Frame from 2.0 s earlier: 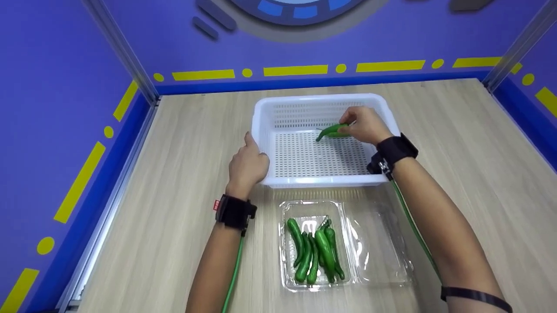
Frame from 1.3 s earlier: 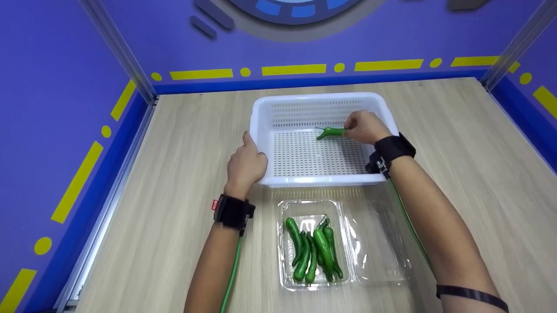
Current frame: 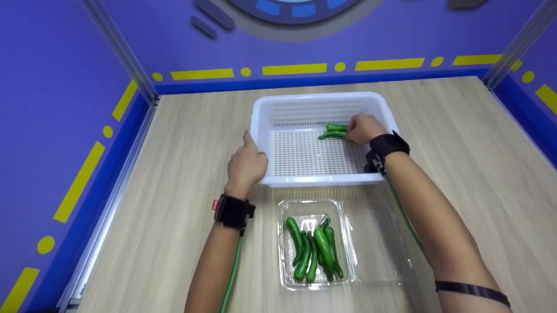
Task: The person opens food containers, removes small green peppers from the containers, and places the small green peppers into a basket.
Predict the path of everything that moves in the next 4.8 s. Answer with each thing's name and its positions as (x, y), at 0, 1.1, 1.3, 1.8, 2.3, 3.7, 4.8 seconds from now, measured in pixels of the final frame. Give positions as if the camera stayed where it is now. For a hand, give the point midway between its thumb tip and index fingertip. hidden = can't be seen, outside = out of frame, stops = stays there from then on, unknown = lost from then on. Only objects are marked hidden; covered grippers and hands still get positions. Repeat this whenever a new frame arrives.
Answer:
right hand: (352, 139) (348, 121) (349, 109) (352, 97) (353, 96) (355, 134) (318, 235)

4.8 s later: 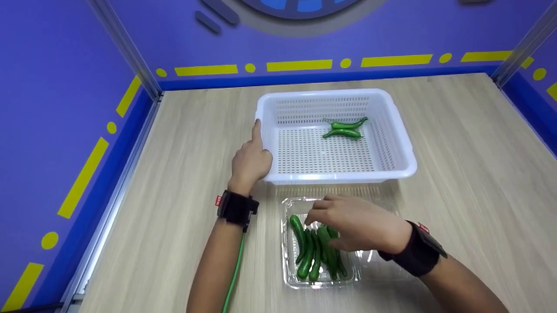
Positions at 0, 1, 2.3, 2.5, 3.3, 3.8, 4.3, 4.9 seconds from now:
small green pepper: (326, 248) (324, 257) (317, 252) (317, 251) (308, 239) (308, 215) (327, 188) (357, 164)
right hand: (322, 234) (321, 250) (325, 239) (330, 234) (320, 229) (321, 212) (340, 191) (369, 171)

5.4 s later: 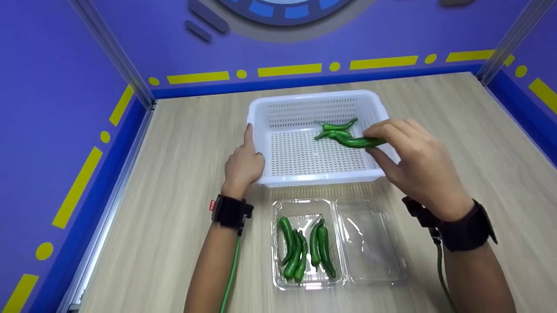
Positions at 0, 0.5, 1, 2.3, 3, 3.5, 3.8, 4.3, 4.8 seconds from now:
small green pepper: (358, 143) (364, 129) (367, 109) (342, 111) (334, 133) (336, 138) stops
right hand: (369, 148) (373, 131) (375, 113) (349, 117) (345, 140) (351, 140) stops

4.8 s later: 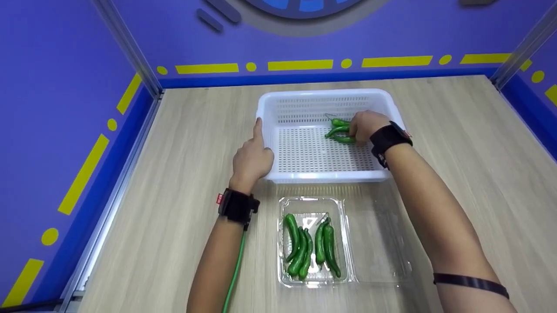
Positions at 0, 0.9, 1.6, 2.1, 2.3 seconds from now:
right hand: (359, 142) (359, 143) (355, 132) (348, 111) (349, 110)

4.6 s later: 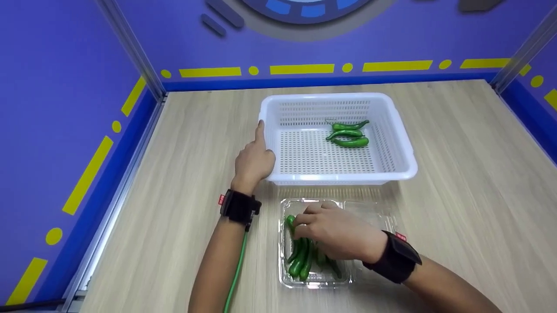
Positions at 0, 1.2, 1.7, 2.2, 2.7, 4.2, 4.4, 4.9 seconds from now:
small green pepper: (295, 238) (296, 248) (295, 252) (293, 251) (294, 233) (331, 176) (331, 172) (361, 147)
right hand: (307, 239) (314, 250) (311, 251) (304, 243) (303, 233) (330, 178) (332, 174) (356, 151)

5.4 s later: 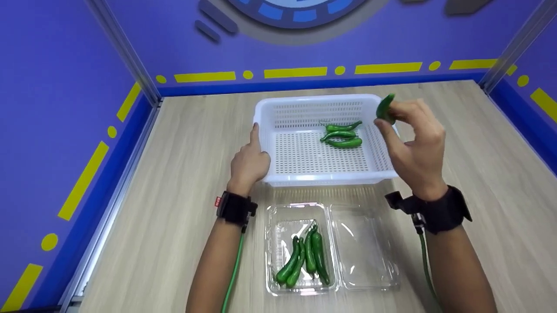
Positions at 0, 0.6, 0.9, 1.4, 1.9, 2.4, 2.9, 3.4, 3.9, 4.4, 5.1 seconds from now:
small green pepper: (384, 110) (405, 85) (385, 96) (370, 94) (361, 93) (341, 119) (336, 143) stops
right hand: (383, 117) (401, 92) (385, 99) (366, 97) (359, 97) (343, 124) (346, 144) (347, 151) stops

